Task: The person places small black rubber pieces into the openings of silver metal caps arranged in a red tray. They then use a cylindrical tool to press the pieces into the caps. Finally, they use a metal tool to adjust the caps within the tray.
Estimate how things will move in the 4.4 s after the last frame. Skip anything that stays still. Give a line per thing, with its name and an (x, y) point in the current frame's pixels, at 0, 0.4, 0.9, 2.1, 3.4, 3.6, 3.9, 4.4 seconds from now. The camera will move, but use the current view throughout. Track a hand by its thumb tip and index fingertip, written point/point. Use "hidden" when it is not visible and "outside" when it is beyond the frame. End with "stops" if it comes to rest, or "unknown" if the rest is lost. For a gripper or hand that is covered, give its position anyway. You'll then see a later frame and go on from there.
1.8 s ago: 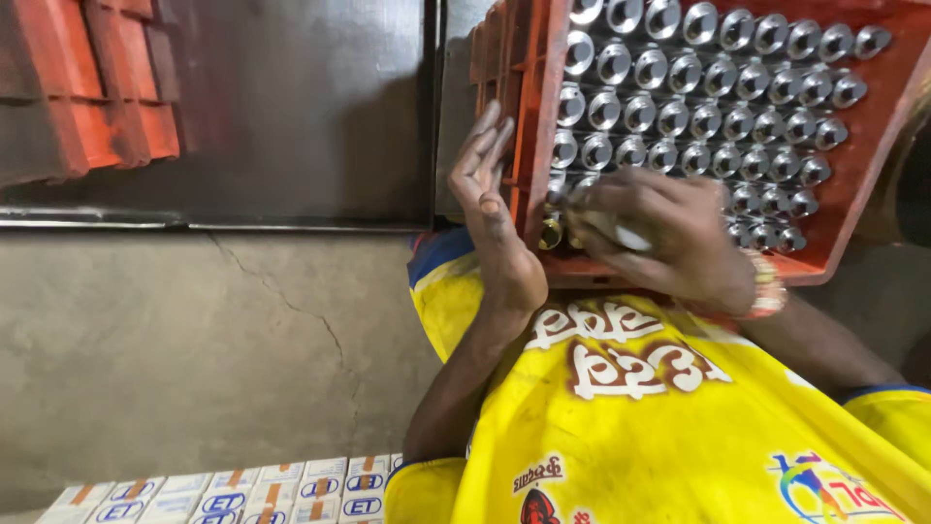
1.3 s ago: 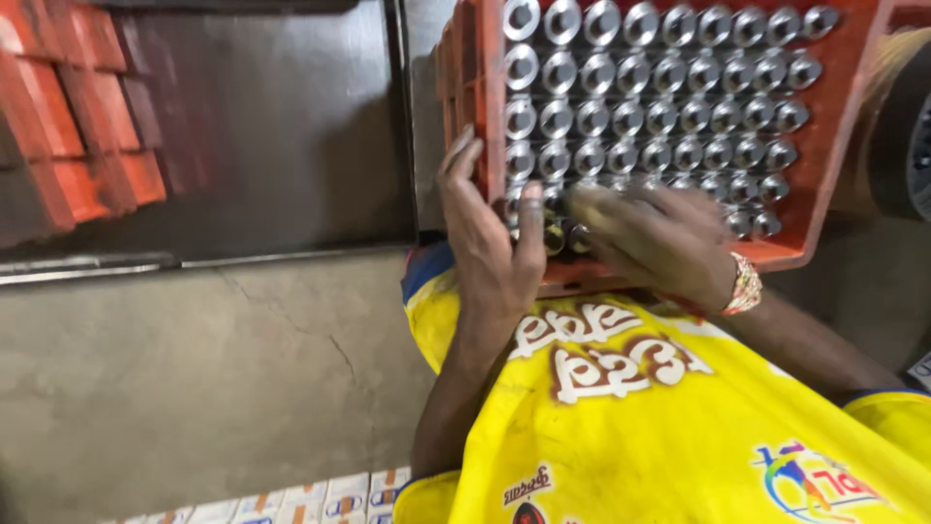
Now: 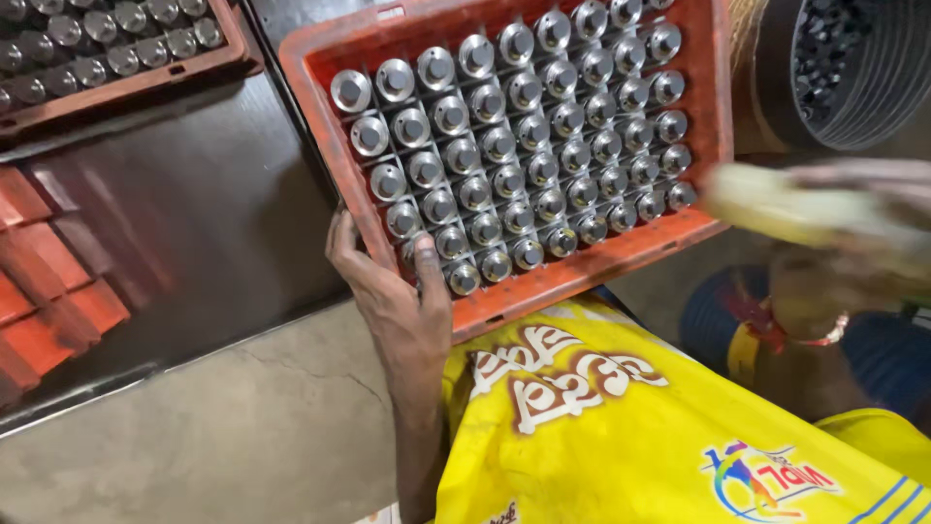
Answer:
cream cylindrical tool: (793, 208) (685, 182) (885, 181) (785, 261) (606, 266) (674, 258) (592, 275) (605, 309)
red tray of metal caps: (516, 150) (512, 151) (526, 144) (523, 154) (509, 179) (502, 186) (492, 188) (476, 222)
left hand: (423, 238)/(347, 210) (423, 239)/(351, 210) (417, 243)/(348, 213) (393, 229)/(349, 195) (398, 216)/(350, 185) (397, 215)/(352, 182) (400, 212)/(355, 181) (365, 201)/(354, 178)
right hand: (693, 221)/(705, 170) (682, 210)/(696, 166) (783, 184)/(801, 145) (662, 244)/(673, 217) (609, 276)/(607, 240) (606, 284)/(606, 250) (567, 295)/(564, 272) (504, 338)/(487, 303)

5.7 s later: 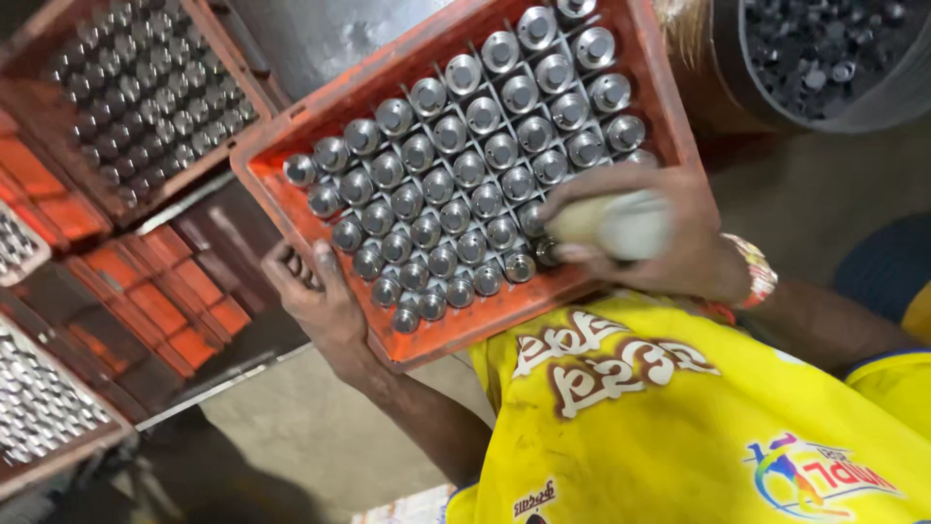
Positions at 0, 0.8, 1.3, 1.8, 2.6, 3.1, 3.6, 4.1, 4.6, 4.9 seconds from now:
cream cylindrical tool: (611, 226) (825, 21) stops
red tray of metal caps: (473, 182) (484, 162) (511, 149) stops
silver metal cap: hidden hidden hidden hidden (296, 88) (311, 121) (414, 62) hidden hidden hidden
silver metal cap: hidden hidden hidden hidden (259, 179) (243, 172) (328, 123) hidden hidden hidden
silver metal cap: hidden hidden hidden hidden hidden hidden hidden (380, 87) outside (392, 117)
silver metal cap: hidden hidden hidden hidden hidden hidden hidden hidden (362, 111) (321, 131)
left hand: (320, 243)/(300, 241) (310, 162)/(269, 130) (409, 241)/(385, 217) (254, 138)/(184, 102) (257, 155)/(172, 129) (247, 139)/(185, 130) (344, 126)/(319, 95) (344, 118)/(360, 67) (368, 130)/(366, 76) (359, 129)/(334, 90)
right hand: (579, 254)/(568, 208) (705, 65)/(735, 8) (354, 140)/(290, 105) unknown

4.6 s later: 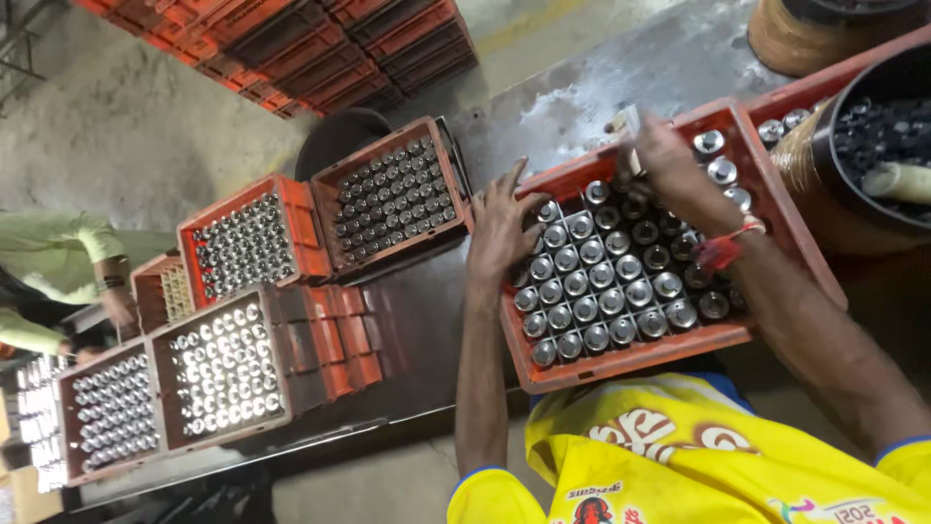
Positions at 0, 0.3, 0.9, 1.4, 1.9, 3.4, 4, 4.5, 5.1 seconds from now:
silver metal cap: (630, 141) (572, 208) hidden hidden hidden hidden hidden hidden hidden
silver metal cap: (547, 211) (523, 214) (543, 210) hidden hidden hidden hidden hidden hidden
silver metal cap: hidden hidden (626, 179) (658, 149) (637, 180) hidden hidden hidden hidden
silver metal cap: hidden hidden hidden (597, 190) (553, 159) hidden hidden hidden hidden
silver metal cap: hidden hidden hidden hidden hidden (602, 138) (649, 166) hidden hidden
silver metal cap: hidden hidden hidden hidden hidden (812, 77) (721, 127) (692, 139) (692, 139)
silver metal cap: hidden hidden hidden hidden hidden hidden hidden (774, 121) (723, 150)
left hand: (547, 224)/(556, 190) (545, 218)/(539, 191) (549, 209)/(541, 199) (590, 209)/(617, 170) (570, 144)/(568, 115) (612, 129)/(609, 106) (658, 177)/(649, 149) (661, 179)/(649, 151) (655, 184)/(663, 156)
right hand: (611, 109)/(594, 110) (560, 215)/(568, 171) (608, 180)/(625, 155) (650, 139)/(669, 117) (619, 183)/(637, 145) (776, 82)/(763, 65) (696, 152)/(721, 103) (757, 128)/(772, 98) (699, 156)/(718, 123)

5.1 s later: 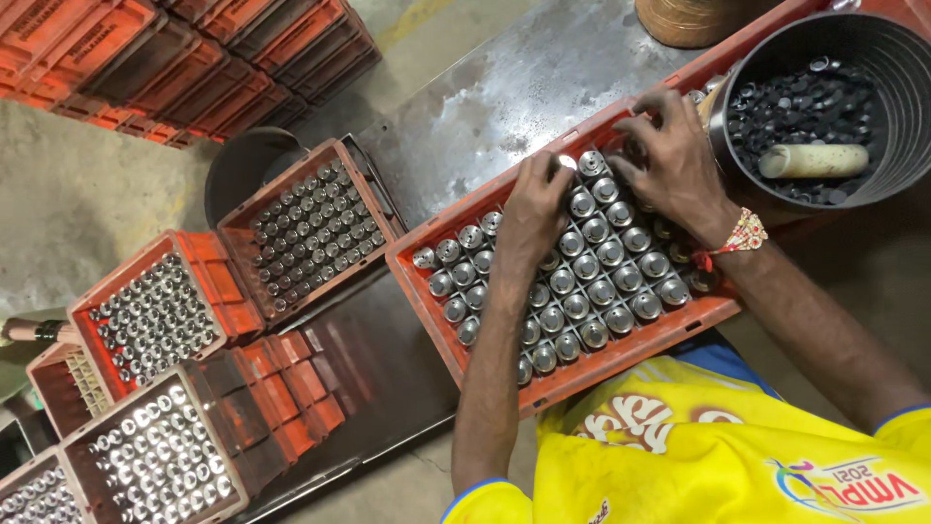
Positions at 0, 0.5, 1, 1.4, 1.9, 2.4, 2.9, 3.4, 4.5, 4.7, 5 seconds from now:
silver metal cap: hidden hidden (451, 269) (463, 236) (466, 285) hidden hidden hidden hidden hidden hidden
left hand: (570, 190)/(573, 163) (451, 291)/(420, 281) (433, 289)/(417, 282) (450, 288)/(410, 264) (443, 292)/(420, 287) (459, 278)/(420, 271) (437, 288)/(425, 261) (458, 286)/(448, 261) (468, 264)/(430, 230) (479, 257)/(450, 222) (501, 250)/(493, 233)
right hand: (607, 158)/(618, 124) (485, 287)/(463, 261) (472, 276)/(442, 266) (457, 209)/(441, 210) (468, 297)/(452, 272) (469, 300)/(431, 272) (501, 260)/(502, 227) (510, 266)/(511, 229) unknown

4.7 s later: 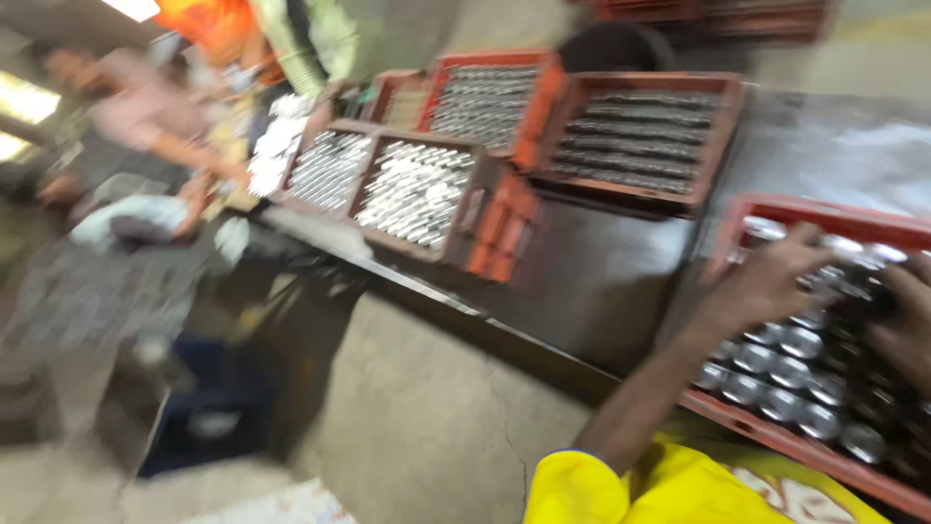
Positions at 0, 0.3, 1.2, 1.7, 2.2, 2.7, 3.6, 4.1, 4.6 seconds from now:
silver metal cap: hidden (854, 296) (864, 275) (923, 322) hidden hidden hidden hidden hidden
left hand: (872, 291)/(885, 237) (883, 307)/(895, 287) (911, 281)/outside (929, 343)/outside outside outside outside outside (759, 319)/(748, 291)
right hand: (851, 310)/(872, 283) outside outside outside outside outside outside outside outside

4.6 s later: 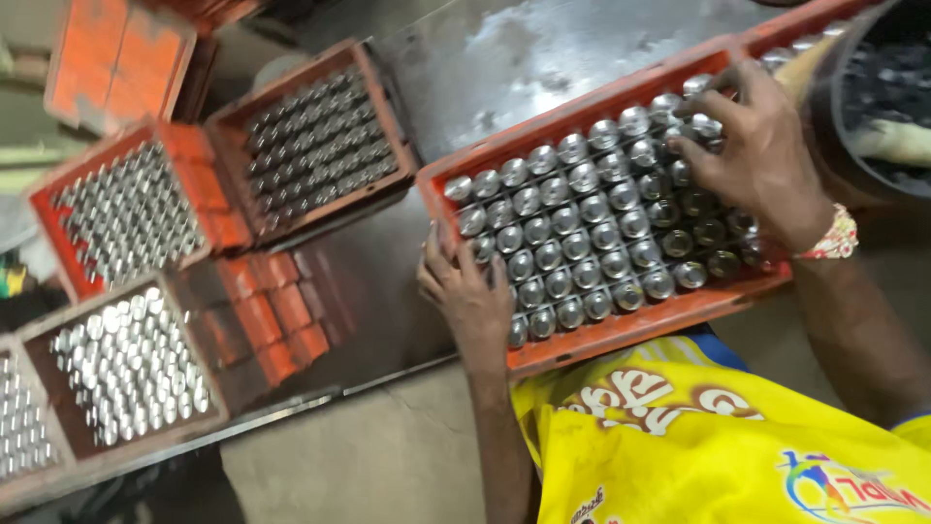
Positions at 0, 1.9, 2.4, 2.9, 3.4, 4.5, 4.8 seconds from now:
silver metal cap: hidden hidden (601, 207) (565, 222) hidden hidden hidden
silver metal cap: hidden hidden hidden hidden hidden (649, 156) (651, 176)
silver metal cap: hidden hidden hidden hidden hidden (685, 174) (739, 175)
left hand: (498, 253)/(473, 239) (527, 203)/(537, 181) (521, 249)/(508, 212) (549, 239)/(537, 218) (595, 214)/(598, 192) (642, 202)/(657, 174) (639, 187)/(639, 151)
right hand: (658, 150)/(671, 113) (568, 220)/(553, 180) (598, 220)/(595, 179) (569, 246)/(568, 213) (622, 216)/(641, 179) (676, 192)/(701, 156) (736, 191)/(757, 155)

